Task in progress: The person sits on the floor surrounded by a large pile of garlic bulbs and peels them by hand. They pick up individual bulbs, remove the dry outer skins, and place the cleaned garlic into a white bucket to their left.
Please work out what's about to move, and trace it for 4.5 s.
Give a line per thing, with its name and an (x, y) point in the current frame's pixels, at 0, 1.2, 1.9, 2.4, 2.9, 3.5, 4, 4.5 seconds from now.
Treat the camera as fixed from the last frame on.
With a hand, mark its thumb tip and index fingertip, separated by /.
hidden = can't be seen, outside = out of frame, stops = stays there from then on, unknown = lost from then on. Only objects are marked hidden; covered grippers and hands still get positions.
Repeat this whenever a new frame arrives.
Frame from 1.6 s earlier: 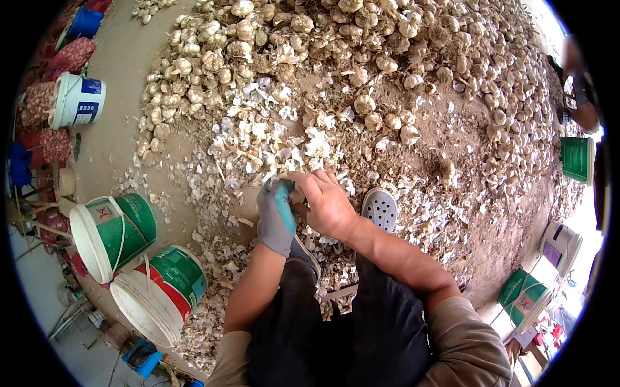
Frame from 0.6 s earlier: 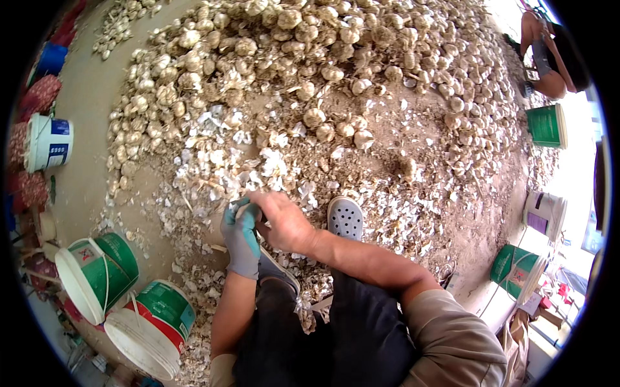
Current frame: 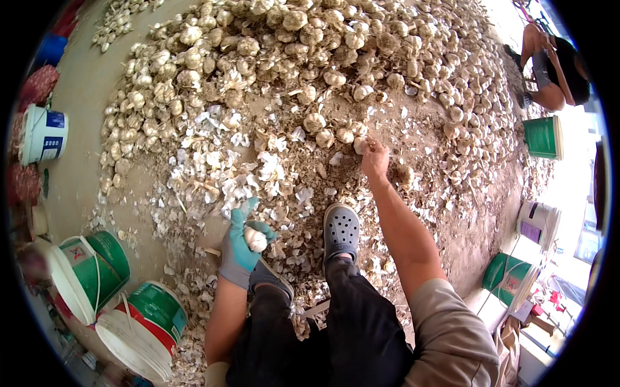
garlic bulb: (256, 240) (246, 237) hidden hidden hidden hidden hidden (79, 306)
garlic bulb: (362, 145) (237, 213) (232, 219) (235, 223) (227, 223) (229, 230) (219, 232) (71, 303)
left hand: (227, 212)/(252, 204) (216, 209)/(228, 196) (215, 205)/(226, 200) (222, 208)/(230, 204) (219, 213)/(223, 205) (212, 207)/(224, 203) (206, 225)/(223, 224) (65, 329)/(67, 305)
right hand: (356, 144)/(361, 145) (240, 213)/(240, 199) (234, 230)/(237, 211) (241, 233)/(237, 206) (239, 235)/(237, 203) (241, 235)/(234, 219) (228, 252)/(222, 218) (242, 254)/(236, 242)

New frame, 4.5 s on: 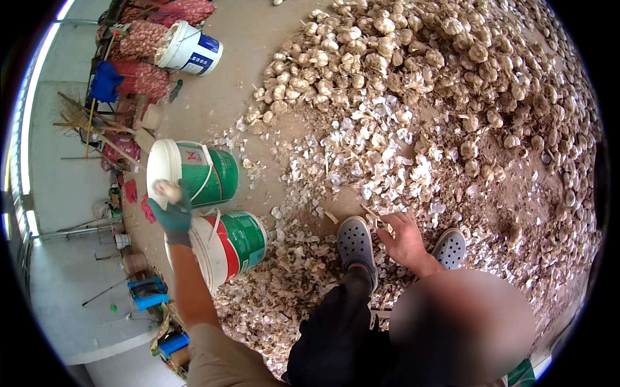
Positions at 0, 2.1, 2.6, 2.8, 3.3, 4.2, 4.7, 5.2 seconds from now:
garlic bulb: (472, 168) (402, 186) (403, 190) (402, 196) (398, 190) (413, 195) (392, 214) (412, 231)
garlic bulb: (488, 172) (488, 172) (488, 172) (488, 172) (488, 172) (488, 172) (488, 172) (438, 207)
left hand: (135, 203)/(155, 187) (391, 182)/(395, 175) (389, 183)/(393, 172) (380, 180)/(387, 179) (384, 182)/(383, 176) (399, 190)/(402, 185) (374, 194)/(381, 182) (406, 196)/(418, 211)
right hand: (370, 232)/(371, 219) (393, 196)/(397, 185) (388, 205)/(396, 183) (381, 209)/(391, 188) (386, 207)/(399, 188) (395, 208)/(402, 187) (490, 188)/(492, 163) (429, 197)/(415, 195)

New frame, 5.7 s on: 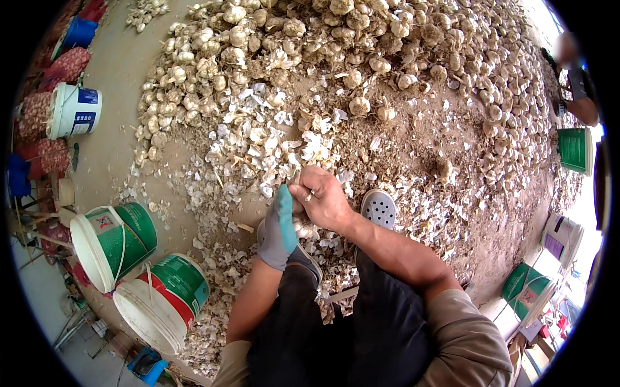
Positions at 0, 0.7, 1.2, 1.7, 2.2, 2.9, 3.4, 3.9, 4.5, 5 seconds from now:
garlic bulb: (302, 227) (285, 216) (290, 220) (291, 219) (279, 218) hidden hidden hidden hidden hidden
garlic bulb: (295, 200) (286, 192) (290, 194) (287, 192) (296, 195) (290, 195) (291, 198) (290, 200) (281, 203) (285, 203)
left hand: (285, 189)/(300, 196) (262, 182)/(285, 173) (275, 181)/(293, 177) (290, 191)/(285, 175) (269, 181)/(284, 183) (274, 179)/(296, 182) (283, 183)/(292, 181) (281, 192)/(282, 190) (270, 188)/(278, 185) (276, 188)/(281, 180)
right hand: (291, 189)/(298, 191) (288, 202)/(295, 195) (299, 201)/(301, 190) (294, 201)/(298, 204) (305, 209)/(315, 222) (293, 212)/(301, 212) (292, 211)/(297, 213) (294, 214)/(302, 212) (283, 220)/(289, 219) (290, 220)/(296, 218)

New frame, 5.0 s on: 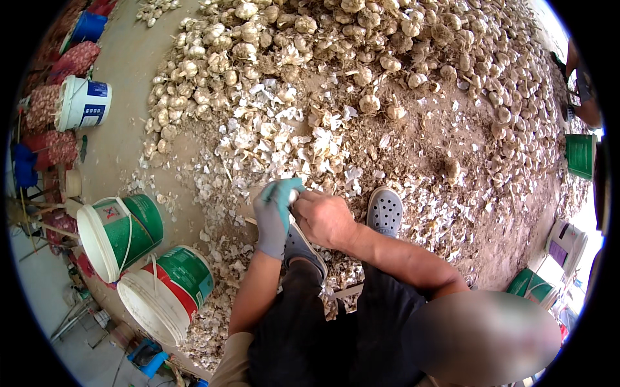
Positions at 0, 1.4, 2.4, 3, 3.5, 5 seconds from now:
garlic bulb: (293, 196) (298, 194) (303, 204) (302, 197) (292, 200) hidden
left hand: (284, 182)/(289, 175) (294, 192)/(295, 188) (292, 191)/(304, 192) (291, 191)/(299, 181) (253, 186)/(272, 177) (168, 209)/(185, 202)
right hand: (297, 215)/(303, 213) (314, 208)/(319, 207) (318, 209)/(316, 209) (311, 210)/(318, 211) (309, 211)/(312, 212) (337, 192)/(341, 199)

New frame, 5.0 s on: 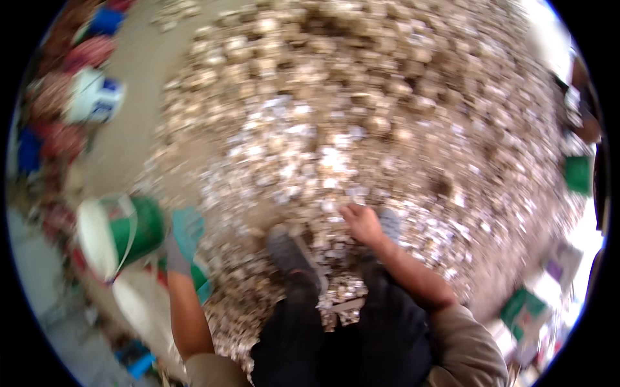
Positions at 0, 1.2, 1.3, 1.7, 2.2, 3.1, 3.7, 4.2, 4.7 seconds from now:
left hand: (173, 213)/(190, 208) (283, 185)/(291, 186) (277, 183)/(284, 184) (282, 184)/(301, 187) (278, 186)/(289, 182) (285, 188)/(294, 184) (285, 184)/(294, 178) (281, 193)/(290, 183) (271, 193)/(287, 183)
right hand: (341, 208)/(345, 215) (307, 197)/(309, 192) (306, 194)/(308, 193) (296, 200)/(299, 196) (292, 210)/(308, 205) (297, 211)/(300, 191) (293, 214)/(304, 196) (292, 214)/(294, 189) (295, 217)/(296, 205)

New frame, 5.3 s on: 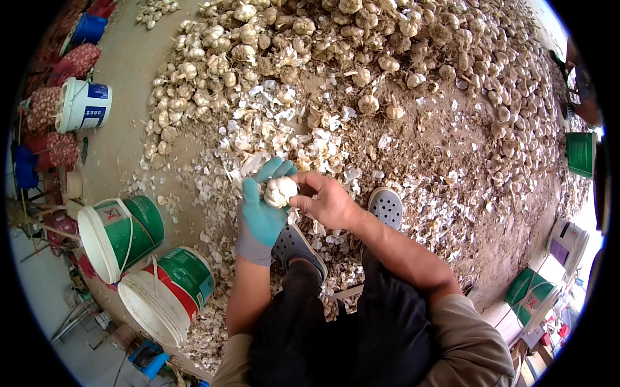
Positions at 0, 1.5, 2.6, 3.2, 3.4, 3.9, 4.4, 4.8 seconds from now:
garlic bulb: (280, 192) (285, 197) (309, 185) hidden hidden hidden hidden hidden
garlic bulb: (368, 104) (368, 104) (368, 104) (368, 104) (368, 104) (288, 158) (279, 188) (281, 185)
left hand: (250, 175)/(277, 161) (257, 171)/(276, 167) (283, 193)/(278, 179) (151, 217)/(159, 207) (266, 198)/(263, 183) (272, 154)/(295, 148) (275, 163)/(296, 165) (270, 170)/(301, 154)
right hand: (291, 205)/(289, 185) (296, 207)/(295, 189) (307, 200)/(298, 186) (310, 207)/(309, 198) (363, 134)/(374, 121) (298, 180)/(300, 160) (286, 187)/(284, 181) (336, 139)/(332, 138)

